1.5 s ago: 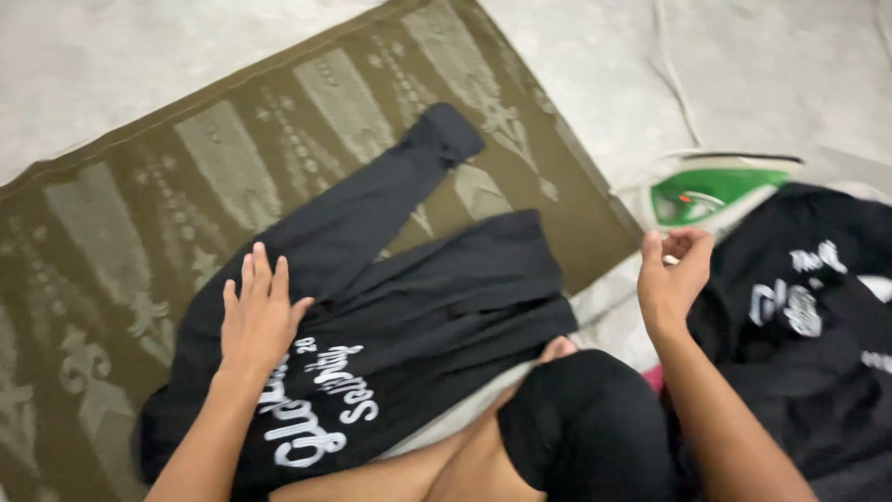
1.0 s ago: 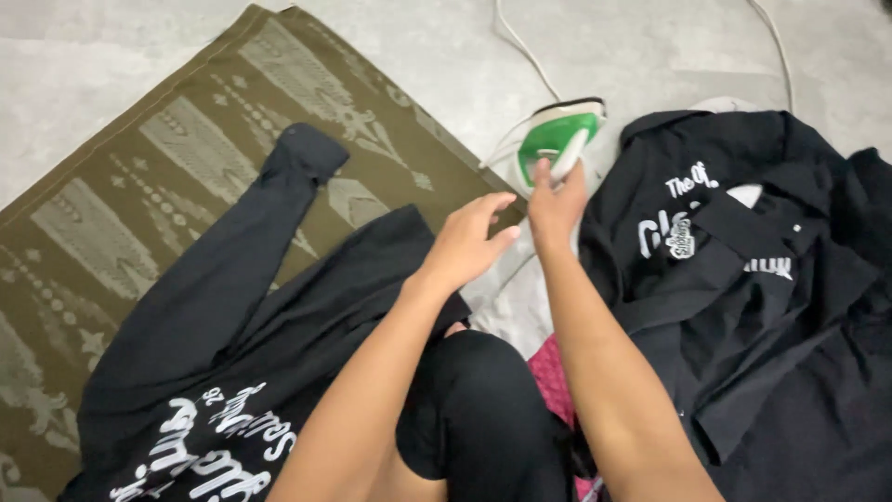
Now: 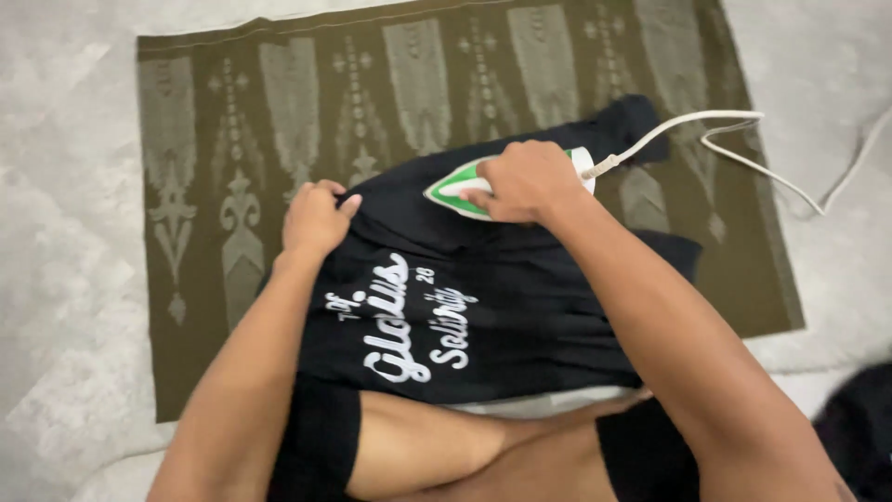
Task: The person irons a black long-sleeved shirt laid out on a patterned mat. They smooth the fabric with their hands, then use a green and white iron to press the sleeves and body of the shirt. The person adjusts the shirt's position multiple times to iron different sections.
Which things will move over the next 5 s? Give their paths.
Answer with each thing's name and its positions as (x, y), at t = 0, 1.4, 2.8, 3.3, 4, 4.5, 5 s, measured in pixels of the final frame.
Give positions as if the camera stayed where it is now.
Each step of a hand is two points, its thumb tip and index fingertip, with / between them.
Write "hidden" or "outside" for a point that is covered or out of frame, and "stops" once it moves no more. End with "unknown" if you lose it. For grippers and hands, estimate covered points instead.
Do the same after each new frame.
green and white iron: (499, 187) (473, 188) (483, 209) (468, 202) (496, 190) (517, 206) (593, 207)
left hand: (355, 201)/(339, 194) (333, 195)/(335, 199) (331, 194)/(332, 198) (335, 193)/(334, 197) stops
right hand: (468, 193)/(489, 184) (442, 159)/(471, 162) (461, 212)/(488, 204) (439, 171)/(469, 175) (470, 150)/(502, 159) (489, 173)/(515, 179) (569, 169)/(593, 180)

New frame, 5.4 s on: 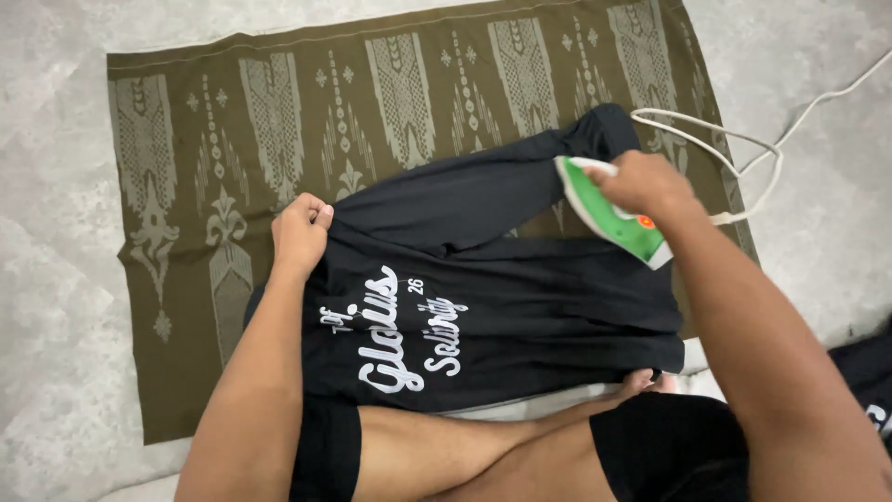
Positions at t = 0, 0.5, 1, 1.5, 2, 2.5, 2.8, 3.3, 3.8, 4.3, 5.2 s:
green and white iron: (613, 211) (529, 198) (567, 163) (530, 193) (480, 213) (441, 219) (407, 217) (503, 220) (559, 218) (564, 211) (602, 213)
left hand: (328, 208)/(327, 214) (325, 208)/(325, 213) (325, 210)/(326, 214) (333, 210)/(330, 209) (319, 214)/(320, 207) (314, 217)/(297, 203) (318, 220)/(299, 201) (319, 220)/(305, 200) (452, 228)/(423, 183) (460, 225)/(434, 176) (458, 231)/(439, 189)
right hand: (595, 169)/(615, 183) (494, 199)/(514, 189) (534, 168)/(555, 157) (496, 203)/(516, 190) (435, 211)/(459, 201) (388, 203)/(419, 199) (352, 206)/(388, 197) (458, 196)/(489, 196) (531, 186)/(559, 191) (544, 182)/(566, 185) (593, 174)/(609, 186)

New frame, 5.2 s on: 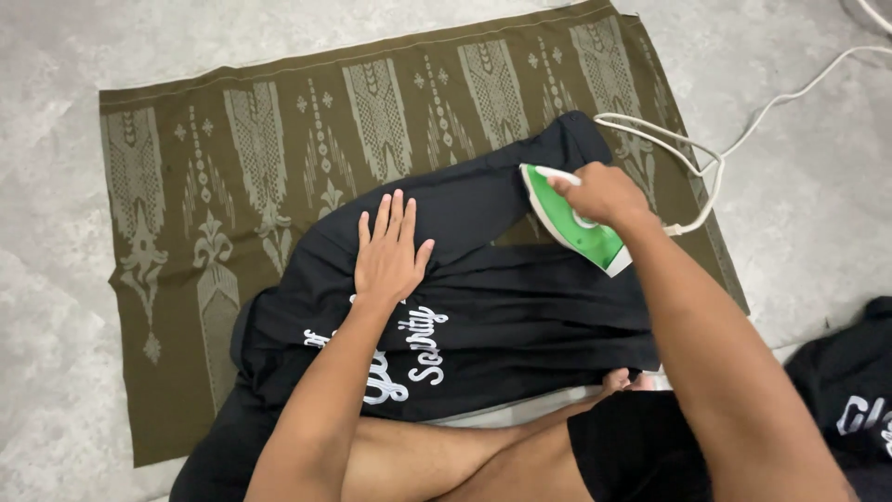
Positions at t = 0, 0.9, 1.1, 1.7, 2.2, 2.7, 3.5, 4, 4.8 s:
green and white iron: (574, 219) (860, 296) outside (818, 268) (814, 277) (812, 271) stops
black long-sleeved shirt with white lettering: (449, 300) (449, 300) (449, 300) (449, 300) (449, 300) (449, 300) (456, 291) (463, 271) (461, 266)
left hand: (431, 241)/(413, 201) (582, 299)/(585, 285) (583, 304)/(584, 287) (592, 299)/(589, 287) (694, 322)/(709, 311) (544, 314)/(552, 293) (362, 209)/(348, 207) (326, 168)/(288, 155) (325, 183)/(302, 165)
right hand: (557, 181)/(575, 192) outside outside (870, 294)/(836, 299) (862, 304)/(830, 309) (767, 306)/(786, 313) (617, 240)/(622, 234) (616, 195)/(656, 148) (624, 220)/(652, 189)

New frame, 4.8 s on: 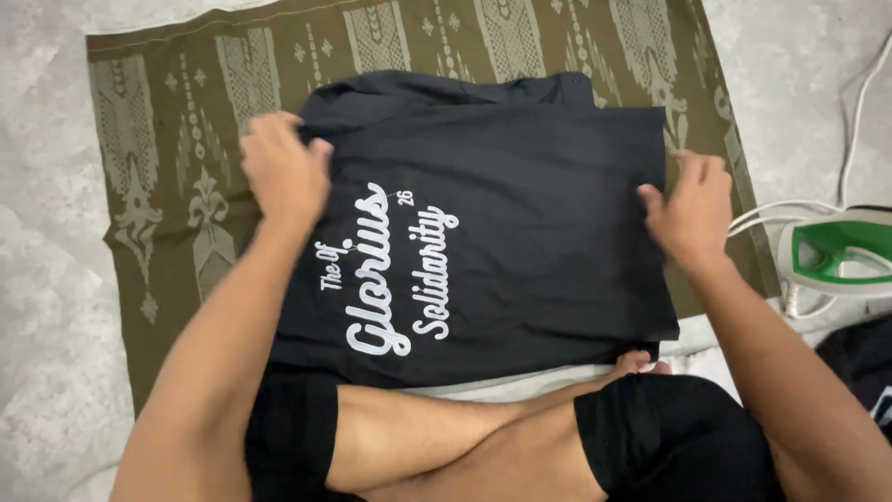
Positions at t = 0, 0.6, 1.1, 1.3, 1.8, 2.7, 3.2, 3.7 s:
black long-sleeved shirt with white lettering: (467, 237) (467, 237) (467, 237) (463, 242) (466, 230) (462, 230) (461, 233) (458, 212)
left hand: (320, 144)/(294, 123) (362, 223)/(341, 176) (289, 220)/(262, 211) (287, 239)/(233, 224) (296, 196)/(266, 195) (278, 220)/(238, 197) (296, 369)/(309, 344) (296, 267)/(309, 274)
right hand: (646, 190)/(680, 155) (591, 242)/(592, 199) (718, 296)/(722, 298) (678, 310)/(685, 299) (644, 207)/(672, 201) (635, 217)/(686, 191) (637, 347)/(668, 300) (664, 280)/(659, 277)

